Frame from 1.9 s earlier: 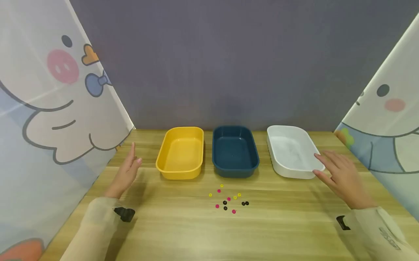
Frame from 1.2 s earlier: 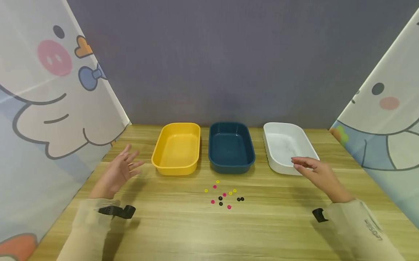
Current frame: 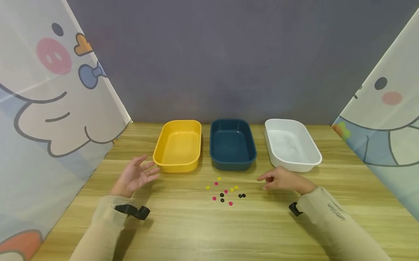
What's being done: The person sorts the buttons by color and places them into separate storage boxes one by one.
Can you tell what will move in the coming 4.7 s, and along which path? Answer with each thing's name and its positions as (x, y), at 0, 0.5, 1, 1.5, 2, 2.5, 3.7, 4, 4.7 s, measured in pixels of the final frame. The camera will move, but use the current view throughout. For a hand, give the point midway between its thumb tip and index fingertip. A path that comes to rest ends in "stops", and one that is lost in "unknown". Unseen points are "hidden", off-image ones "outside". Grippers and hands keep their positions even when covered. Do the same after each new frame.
left hand: (142, 156) (145, 160) (155, 159) (151, 158) stops
right hand: (262, 188) (248, 195) (243, 198) (243, 200) (242, 201) (242, 201) (243, 202) stops

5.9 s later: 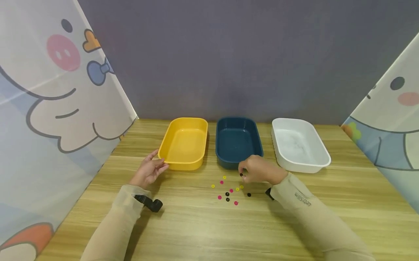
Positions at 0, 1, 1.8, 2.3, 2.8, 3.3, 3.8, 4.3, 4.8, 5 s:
small black button: (241, 175) (221, 155) (204, 146) (197, 139) (190, 138) (187, 136) (188, 153) stops
right hand: (244, 179) (221, 159) (203, 148) (196, 142) (190, 141) (186, 138) (189, 141) (209, 158) (240, 173) (247, 179)

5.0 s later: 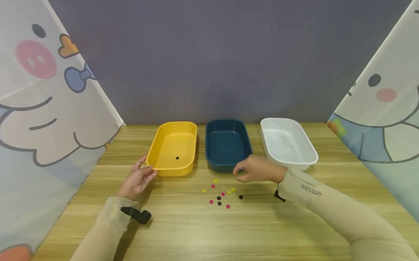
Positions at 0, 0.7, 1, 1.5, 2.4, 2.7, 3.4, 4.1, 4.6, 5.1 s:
small black button: (241, 197) (241, 197) (241, 197) (241, 197) (241, 197) (240, 197) (241, 197) (236, 190) (223, 176) (219, 173)
right hand: (236, 181) (238, 197) (239, 198) (243, 203) (245, 202) (246, 202) (246, 202) (241, 194) (224, 179) (220, 176)

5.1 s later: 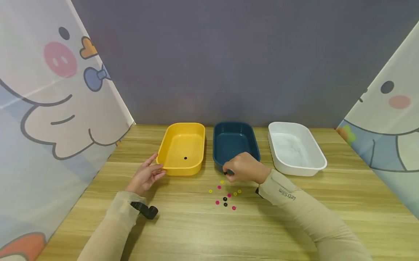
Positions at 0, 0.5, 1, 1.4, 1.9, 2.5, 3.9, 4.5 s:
small black button: (226, 173) (225, 172) (223, 161) (219, 155) (213, 153) (209, 151) (195, 143) (182, 138)
right hand: (227, 176) (226, 176) (224, 164) (217, 158) (212, 156) (208, 153) (194, 145) (179, 138)

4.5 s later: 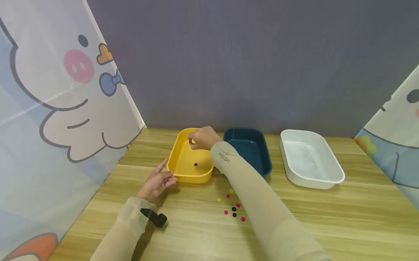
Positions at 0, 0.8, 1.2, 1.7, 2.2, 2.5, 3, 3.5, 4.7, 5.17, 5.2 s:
small black button: (191, 143) (192, 162) stops
right hand: (189, 143) (186, 155) (192, 181) (212, 206) (231, 211) (237, 211) stops

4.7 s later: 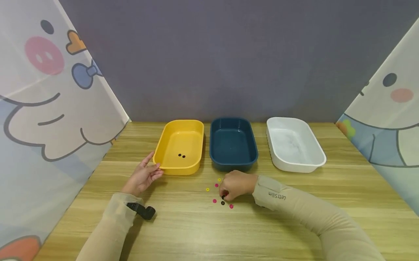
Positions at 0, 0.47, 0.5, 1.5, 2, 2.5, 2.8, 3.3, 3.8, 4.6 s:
small black button: (223, 197) (223, 198) (223, 198) (214, 179) (205, 165) (192, 147) (189, 143) (187, 136) (187, 140) (189, 154)
right hand: (226, 203) (226, 202) (226, 201) (216, 181) (206, 167) (191, 148) (189, 143) (189, 137) (190, 140) (187, 146)

